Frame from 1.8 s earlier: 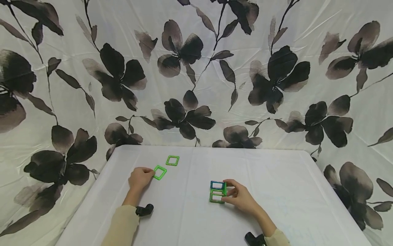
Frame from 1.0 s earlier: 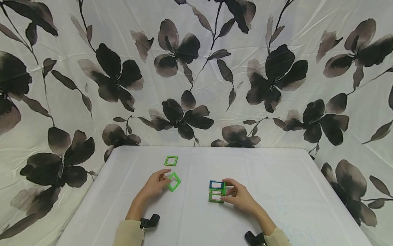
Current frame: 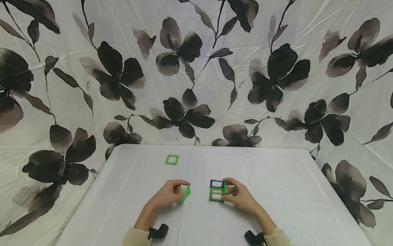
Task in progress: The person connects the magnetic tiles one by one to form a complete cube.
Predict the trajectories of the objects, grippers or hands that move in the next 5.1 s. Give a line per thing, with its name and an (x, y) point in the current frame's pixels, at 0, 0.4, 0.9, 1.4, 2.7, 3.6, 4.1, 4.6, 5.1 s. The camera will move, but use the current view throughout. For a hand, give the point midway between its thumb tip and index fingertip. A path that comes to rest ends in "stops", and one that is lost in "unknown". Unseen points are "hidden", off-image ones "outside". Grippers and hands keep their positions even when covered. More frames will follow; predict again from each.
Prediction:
green square magnetic tile: (185, 195) (187, 190) (194, 189) (202, 189) (210, 190) stops
left hand: (183, 189) (185, 186) (190, 182) (199, 182) (206, 184) (206, 188) stops

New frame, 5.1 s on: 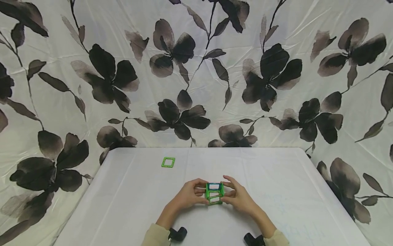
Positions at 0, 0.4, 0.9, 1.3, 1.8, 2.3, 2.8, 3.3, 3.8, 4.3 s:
left hand: (204, 191) (203, 191) (204, 191) (203, 191) (203, 191) (202, 188) (172, 169) (161, 161) stops
right hand: (215, 187) (215, 188) (215, 195) (214, 194) (215, 189) stops

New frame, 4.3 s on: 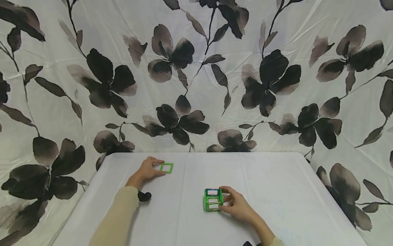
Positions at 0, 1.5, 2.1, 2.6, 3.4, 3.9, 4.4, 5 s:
green square magnetic tile: (166, 168) (182, 183) (195, 189) (206, 191) (213, 193) stops
left hand: (160, 167) (175, 183) (188, 188) (199, 189) (206, 192) (206, 193) stops

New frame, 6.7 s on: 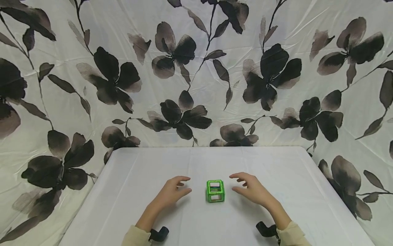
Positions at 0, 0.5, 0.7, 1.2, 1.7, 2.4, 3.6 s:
left hand: (186, 183) (191, 185) (198, 186) (205, 188) stops
right hand: (224, 182) (214, 192) (213, 192) (213, 192) (213, 194) (213, 188) (210, 187)

